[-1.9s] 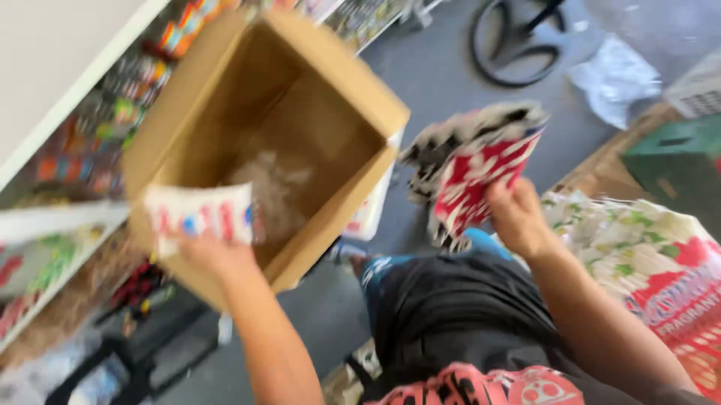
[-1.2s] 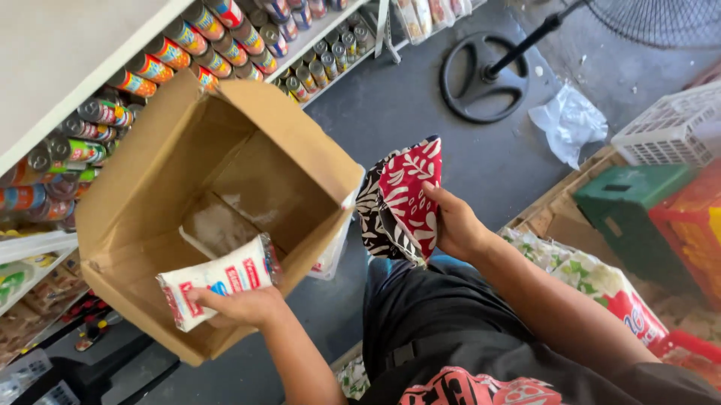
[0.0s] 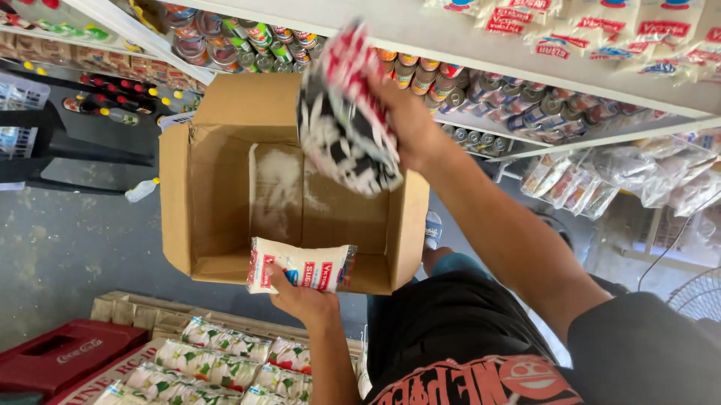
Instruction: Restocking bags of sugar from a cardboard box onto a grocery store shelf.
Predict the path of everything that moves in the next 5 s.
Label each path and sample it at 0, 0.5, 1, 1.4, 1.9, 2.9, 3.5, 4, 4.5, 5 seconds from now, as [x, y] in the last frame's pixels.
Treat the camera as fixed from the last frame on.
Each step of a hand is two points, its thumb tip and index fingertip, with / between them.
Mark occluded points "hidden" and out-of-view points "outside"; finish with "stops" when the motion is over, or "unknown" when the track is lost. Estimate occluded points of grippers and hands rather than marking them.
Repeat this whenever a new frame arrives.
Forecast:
white Victoria sugar bag: [301, 268] [303, 251] [379, 156] [499, 76] outside outside outside hidden hidden hidden
red and black floral cloth: [347, 113] [366, 197] [386, 190] [386, 190] [386, 190] [386, 190] [386, 190] [386, 190] [377, 175] [141, 141]
open cardboard box: [293, 191] [293, 191] [293, 191] [293, 191] [293, 191] [293, 191] [293, 191] [300, 175] [301, 155] [298, 167]
left hand: [266, 268]/[274, 252] [269, 251]/[277, 233] [354, 149]/[363, 132] [512, 102]/[470, 64] [491, 57]/outside outside [452, 27]/outside [309, 186]/[298, 167] [375, 189]/[358, 175] [190, 154]/[138, 133]
right hand: [376, 75]/[350, 85] [367, 197]/[364, 189] [396, 182]/[400, 158] [504, 120]/[507, 89] [560, 37]/[484, 16] [554, 17]/[533, 17] [443, 204]/[488, 169] [411, 250]/[434, 206] [403, 264]/[431, 224] [364, 272]/[396, 244]

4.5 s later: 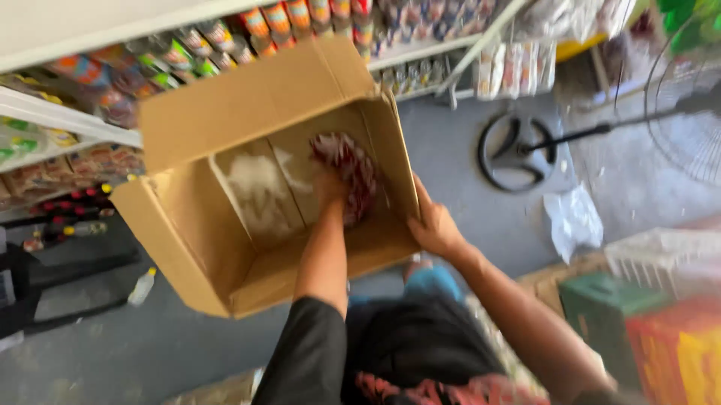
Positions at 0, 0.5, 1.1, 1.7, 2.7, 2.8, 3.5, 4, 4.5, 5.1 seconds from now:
red and black floral cloth: [349, 174] [128, 235] [132, 228] [171, 215] [166, 229] [167, 234] [203, 221] [214, 226] [232, 228] [227, 245]
open cardboard box: [276, 186] [279, 196] [284, 195] [300, 194] [253, 159] [246, 158] [200, 143] [255, 154] [347, 184] [316, 193]
white Victoria sugar bag: hidden hidden hidden hidden hidden [379, 176] [379, 176] [389, 203] [559, 199] [391, 148]
left hand: [353, 188]/[332, 183] [177, 229]/[119, 232] [159, 237]/[117, 234] [189, 222]/[150, 209] [185, 233]/[153, 227] [187, 240]/[150, 235] [207, 239]/[174, 234] [221, 236]/[180, 239] [246, 236]/[214, 224] [244, 255]/[218, 250]
right hand: [413, 233]/[418, 188] [385, 255]/[399, 216] [384, 252]/[401, 220] [388, 243]/[399, 214] [424, 163]/[414, 144] [434, 149]/[428, 136] [371, 201]/[384, 169] [391, 193]/[400, 182] [526, 207]/[539, 204] [338, 171]/[353, 147]

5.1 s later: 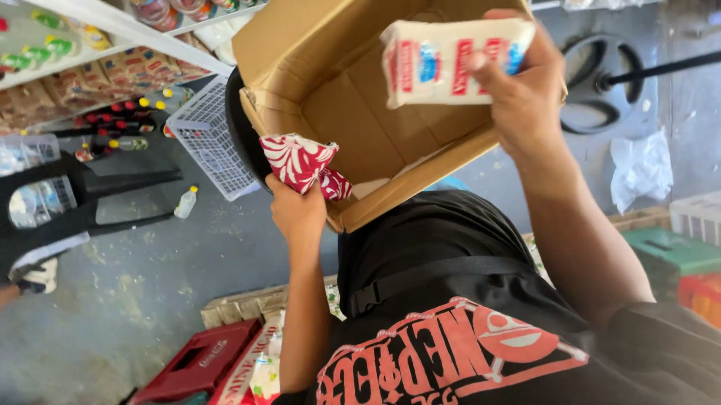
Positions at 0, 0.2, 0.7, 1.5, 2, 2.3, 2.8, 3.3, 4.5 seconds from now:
red and black floral cloth: [302, 164] [299, 160] [423, 120] [358, 115] [360, 115] [297, 159] [331, 132] [365, 113] [362, 99]
open cardboard box: [377, 113] [389, 98] [375, 94] stops
white Victoria sugar bag: [453, 63] [392, 91] [332, 154] [348, 110] [372, 115] [355, 116] [369, 156] [356, 127] [367, 148]
left hand: [315, 178]/[285, 173] [318, 174]/[287, 170] [437, 161]/[390, 112] [341, 118]/[349, 99] [312, 104]/[338, 100] [270, 111]/[323, 108] [288, 131]/[350, 120] [279, 111]/[325, 106] [272, 125]/[334, 113]
right hand: [468, 56]/[488, 21] [402, 81]/[400, 66] [403, 124]/[392, 115] [348, 153]/[374, 102] [383, 125]/[394, 62] [315, 174]/[299, 143] [331, 142]/[330, 102] [370, 102]/[376, 80] [381, 76]/[350, 85]

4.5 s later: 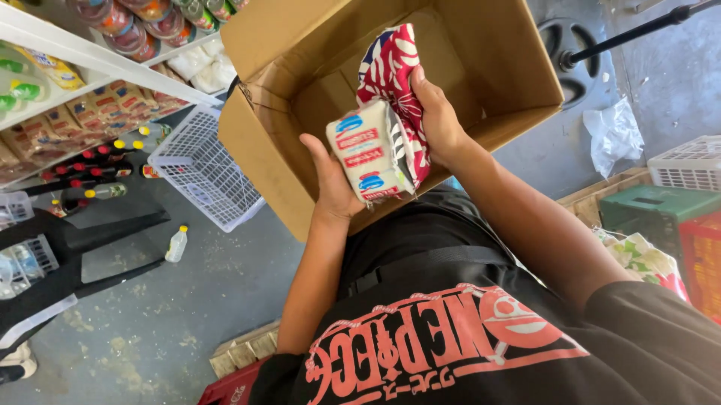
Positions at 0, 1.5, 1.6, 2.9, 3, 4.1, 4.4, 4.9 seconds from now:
red and black floral cloth: [397, 96] [364, 163] [362, 172] [372, 164] [375, 145] [378, 159] [388, 118] [358, 143]
white Victoria sugar bag: [368, 153] [331, 146] [319, 142] [335, 147] [345, 155] [331, 139] [352, 149] [349, 163]
left hand: [307, 135]/[370, 113] [304, 124]/[333, 120] [292, 126]/[319, 123] [323, 132]/[323, 127] [327, 131]/[332, 128] [297, 135]/[318, 117] [316, 121]/[335, 114] [309, 123]/[349, 122]
right hand: [417, 68]/[380, 83] [366, 159]/[345, 137] [365, 169]/[348, 151] [359, 164]/[379, 165] [368, 144]/[382, 150] [369, 153]/[370, 152] [383, 113]/[398, 123] [365, 173]/[346, 129]

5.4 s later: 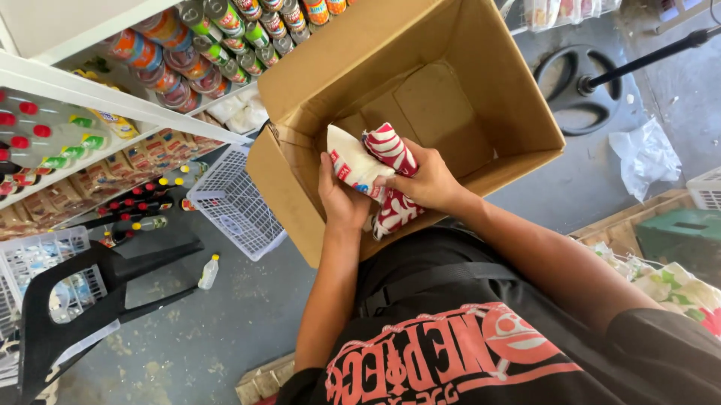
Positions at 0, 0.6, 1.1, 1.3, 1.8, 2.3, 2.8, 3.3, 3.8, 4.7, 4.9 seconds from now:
red and black floral cloth: [392, 171] [392, 164] [415, 141] [383, 147] [372, 199] [386, 140] [375, 180] [407, 140] [389, 144] [386, 154] [381, 161]
white Victoria sugar bag: [356, 164] [356, 157] [384, 164] [379, 180] [341, 158] [393, 181] [349, 168] [358, 168] [375, 154] [380, 174] [359, 171]
left hand: [320, 153]/[347, 138] [332, 145]/[361, 133] [355, 147]/[387, 138] [351, 147]/[392, 139] [307, 158]/[342, 141] [383, 151]/[399, 145] [321, 154]/[352, 149] [322, 149]/[352, 148] [368, 150]/[374, 129] [349, 151]/[384, 143] [341, 159]/[360, 145]
right hand: [379, 181]/[380, 150] [379, 162]/[384, 146] [415, 128]/[421, 108] [387, 161]/[389, 132] [375, 213]/[373, 203] [399, 158]/[390, 134] [383, 197]/[372, 180] [430, 120]/[426, 115] [388, 170]/[387, 135] [385, 165]/[370, 140] [377, 196]/[357, 178]

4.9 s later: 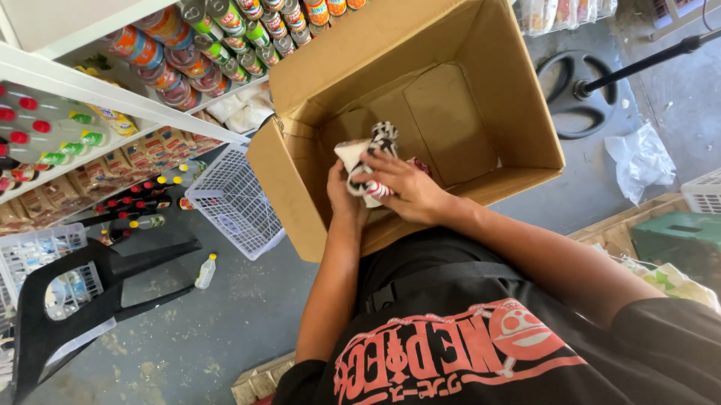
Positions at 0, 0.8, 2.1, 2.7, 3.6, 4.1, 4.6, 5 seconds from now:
red and black floral cloth: [381, 160] [390, 156] [372, 134] [405, 140] [412, 160] stops
white Victoria sugar bag: [358, 169] [375, 179] [376, 182] [346, 165] [545, 126] [635, 92] outside outside
left hand: [340, 157]/[359, 143] [355, 155]/[384, 144] [342, 151]/[375, 140] [311, 159]/[339, 144] [534, 133]/[487, 106] [636, 93]/[609, 69] [661, 35]/[626, 15] outside
right hand: [377, 195]/[357, 177] [392, 168]/[389, 136] [393, 164]/[378, 147] [413, 162]/[411, 148] [575, 156]/[571, 123] [664, 125]/[639, 108] outside/[698, 5] outside

